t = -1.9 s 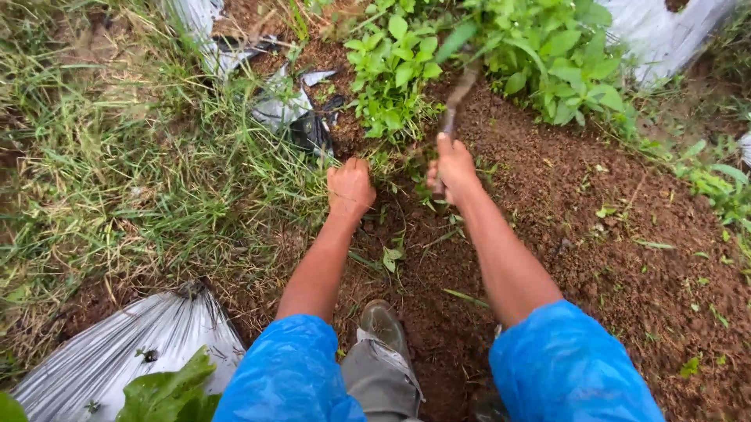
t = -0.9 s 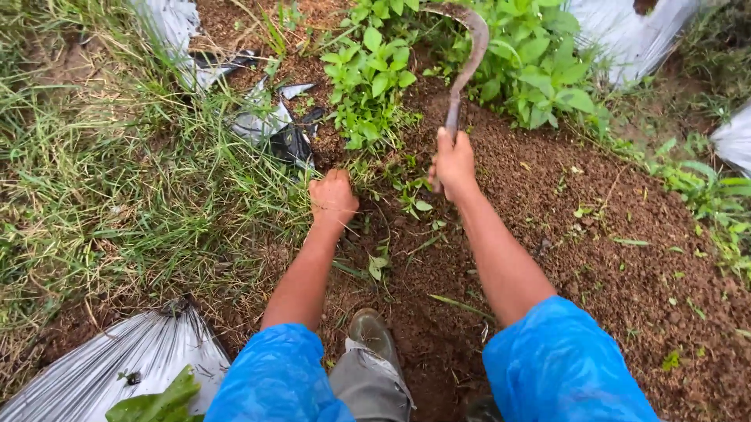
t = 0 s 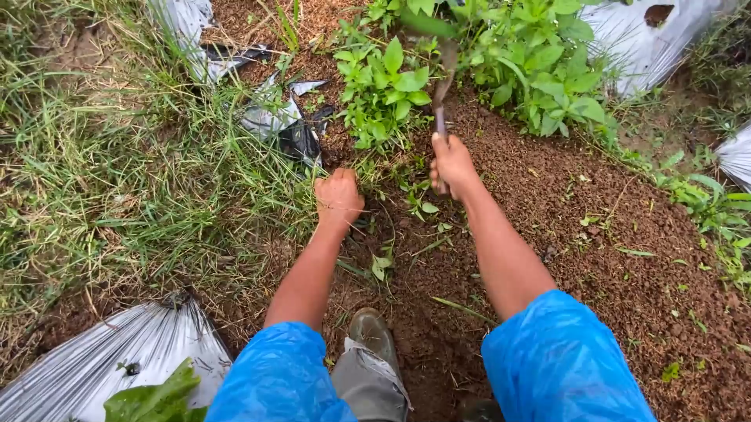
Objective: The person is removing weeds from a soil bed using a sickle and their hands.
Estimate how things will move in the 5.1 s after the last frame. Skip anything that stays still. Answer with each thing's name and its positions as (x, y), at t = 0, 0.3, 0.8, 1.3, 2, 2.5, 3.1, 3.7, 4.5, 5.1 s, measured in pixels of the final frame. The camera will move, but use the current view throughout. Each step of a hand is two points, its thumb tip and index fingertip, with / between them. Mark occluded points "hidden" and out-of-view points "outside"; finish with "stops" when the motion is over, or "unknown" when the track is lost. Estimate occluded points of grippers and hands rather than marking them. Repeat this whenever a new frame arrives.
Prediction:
curved metal sickle: (444, 88) (471, 156) (477, 163) (490, 263) (555, 269) (555, 265) (524, 264) (532, 242) (475, 209) (496, 239)
bunch of leafy green weeds: (370, 164) (370, 164) (373, 190) (400, 191) (439, 197) (394, 199) (399, 239) (382, 159) (381, 177) (381, 209)
left hand: (352, 194)/(354, 179) (350, 194)/(348, 181) (357, 204)/(376, 191) (389, 211)/(418, 175) (441, 208)/(490, 196) (400, 200)/(408, 199) (399, 239)/(432, 241) (380, 165)/(378, 166) (374, 178)/(382, 173) (363, 217)/(395, 201)
right hand: (436, 139)/(431, 150) (460, 218)/(452, 227) (456, 229)/(449, 236) (475, 338)/(473, 346) (520, 331)/(506, 330) (519, 323)/(503, 320) (491, 324)/(479, 324) (494, 301)/(482, 296) (452, 272)/(444, 276) (471, 300)/(462, 300)

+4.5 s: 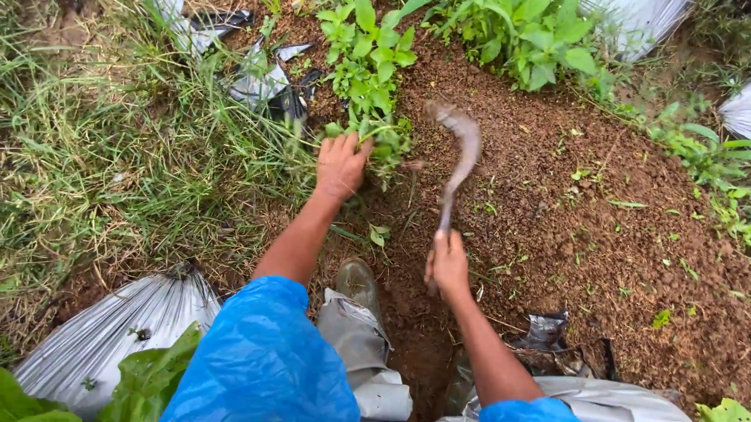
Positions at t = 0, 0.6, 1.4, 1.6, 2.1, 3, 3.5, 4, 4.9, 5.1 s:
curved metal sickle: (461, 171) (484, 200) (460, 160) (467, 202) (445, 169) (471, 152) (460, 131) (417, 112) (441, 108) (423, 153)
bunch of leafy green weeds: (366, 143) (369, 175) (377, 159) (374, 122) (346, 106) (355, 129) (357, 128) (363, 124) (361, 116) (363, 125)
left hand: (361, 146)/(369, 141) (353, 187)/(383, 168) (361, 162)/(397, 147) (358, 154)/(377, 129) (326, 135)/(336, 121) (345, 155)/(353, 138) (346, 156)/(351, 140) stops
right hand: (441, 234)/(433, 239) (460, 261)/(452, 261) (442, 230)/(435, 234) (452, 268)/(446, 274) (431, 233)/(425, 238) (440, 202)/(430, 215) (426, 182)/(421, 186) (400, 171)/(395, 181) (430, 172)/(425, 179) (428, 215)/(426, 223)

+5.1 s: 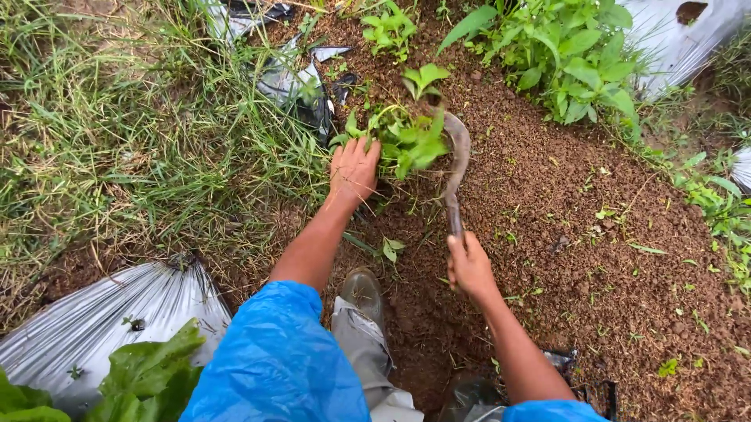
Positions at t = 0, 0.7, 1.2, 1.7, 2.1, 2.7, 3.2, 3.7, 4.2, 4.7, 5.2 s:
curved metal sickle: (456, 173) (481, 193) (426, 171) (448, 193) (512, 198) (507, 187) (441, 145) (433, 144) (433, 149) (467, 97) (454, 87)
bunch of leafy green weeds: (393, 135) (400, 134) (394, 145) (406, 143) (402, 139) (397, 196) (389, 161) (380, 162) (382, 156) stops
left hand: (369, 168)/(375, 148) (371, 170)/(378, 153) (365, 175)/(375, 160) (387, 167)/(404, 157) (380, 151)/(385, 138) (375, 197)/(386, 195) (352, 178)/(362, 164) (347, 186)/(362, 169) (349, 183)/(362, 165) stops
right hand: (454, 238)/(449, 245) (459, 255)/(453, 262) (424, 246)/(422, 251) (446, 265)/(443, 270) (483, 264)/(476, 266) (472, 249)/(463, 252) (432, 211)/(425, 220) (422, 206)/(417, 218) (432, 211)/(427, 219) (442, 156)/(437, 164) (432, 146)/(425, 158)

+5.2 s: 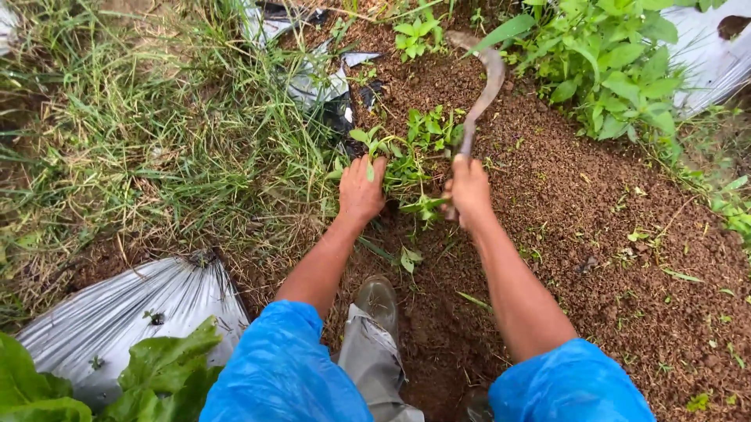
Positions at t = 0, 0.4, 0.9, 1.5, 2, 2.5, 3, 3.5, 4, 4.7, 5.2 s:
curved metal sickle: (485, 98) (490, 96) (462, 143) (505, 125) (498, 87) (517, 97) (536, 148) (502, 126) (524, 162) (514, 120) (514, 132)
bunch of leafy green weeds: (406, 158) (409, 158) (408, 156) (407, 158) (406, 159) (407, 158) (408, 160) (411, 159) (413, 163) (411, 152) (418, 122)
left hand: (368, 190)/(380, 168) (368, 191)/(381, 169) (368, 190)/(381, 167) (368, 191)/(381, 166) (375, 192)/(379, 167) (375, 191)/(381, 167) (371, 193)/(384, 165) (370, 195)/(388, 163) (371, 196)/(391, 161) (369, 188)/(389, 126) (377, 156)/(399, 120)
right hand: (458, 157)/(450, 169) (466, 154)/(458, 163) (461, 205)/(456, 215) (482, 187)/(472, 194) (473, 156)/(466, 165) (494, 166)/(485, 172) (512, 219)/(500, 222) (493, 193)/(485, 201) (515, 232)/(505, 233) (494, 189)/(483, 192) (495, 199)/(484, 201)

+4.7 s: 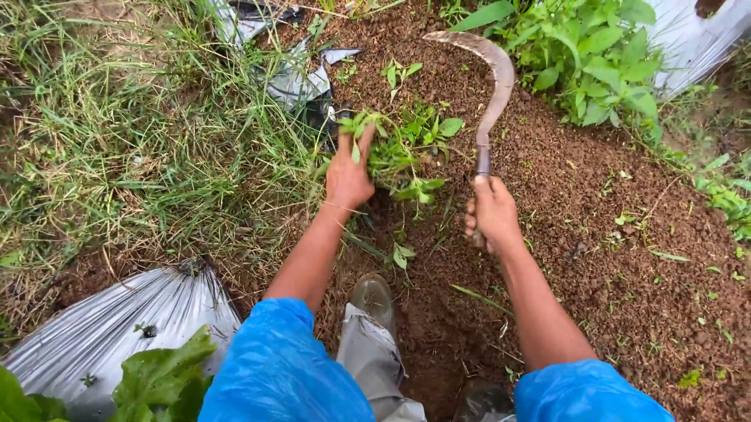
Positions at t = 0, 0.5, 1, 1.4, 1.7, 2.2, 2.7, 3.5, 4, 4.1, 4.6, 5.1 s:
curved metal sickle: (494, 110) (495, 122) (530, 124) (534, 131) (530, 141) (525, 140) (544, 150) (556, 179) (568, 189) (566, 189) (572, 190) (560, 192)
bunch of leafy green weeds: (394, 148) (400, 118) (420, 85) (421, 67) (419, 70) (415, 73) (442, 185) (443, 178) (449, 151) (448, 150) (441, 191) (422, 137)
left hand: (354, 187)/(370, 123) (361, 155)/(380, 117) (393, 108)/(402, 42) (388, 89)/(395, 84) (387, 98)/(398, 42) (395, 97)/(392, 90) (410, 209)/(438, 189) (415, 201)/(448, 177) (429, 177)/(460, 118) (435, 176)/(455, 127) (420, 205)/(447, 175) (400, 161)/(403, 127)
right hand: (478, 181)/(468, 184) (480, 190)/(470, 194) (504, 194)/(491, 196) (510, 204)/(496, 202) (507, 212)/(495, 212) (503, 209)/(492, 210) (518, 226)/(505, 225) (525, 248)/(512, 246) (533, 257)/(519, 254) (531, 257)/(516, 254) (538, 256)/(523, 253) (528, 260)/(515, 257)

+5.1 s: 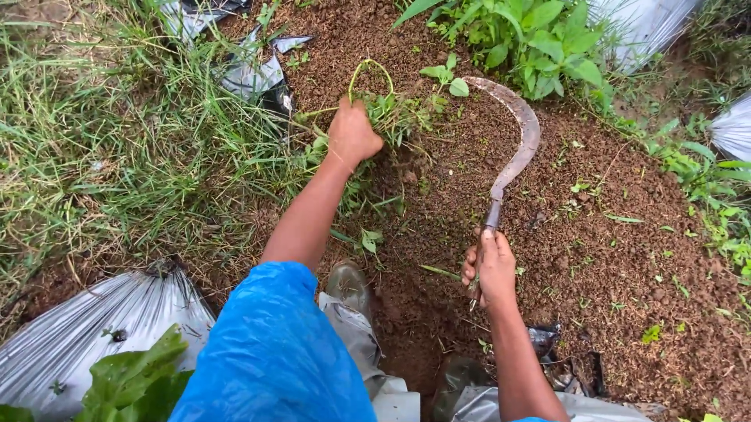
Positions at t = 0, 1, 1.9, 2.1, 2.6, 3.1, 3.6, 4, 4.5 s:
curved metal sickle: (515, 165) (548, 168) (537, 167) (488, 165) (372, 198) (443, 171) (376, 170) (452, 167) (451, 169)
bunch of leafy green weeds: (381, 121) (403, 160) (404, 227) (376, 217) (321, 222) (325, 209) (330, 207) (334, 203) (347, 179)
left hand: (361, 146)/(362, 112) (421, 166)/(445, 167) (389, 233)/(425, 226) (366, 233)/(392, 208) (328, 246)/(342, 222) (326, 237)/(343, 205) (333, 234)/(346, 204) (329, 226)/(346, 193) (346, 198)/(360, 166)
right hand: (490, 234)/(478, 232) (513, 233)/(499, 232) (506, 232)/(492, 230) (470, 231)/(458, 236) (380, 248)/(376, 252) (424, 231)/(412, 234) (383, 229)/(377, 234) (430, 226)/(419, 228) (430, 234)/(422, 237)

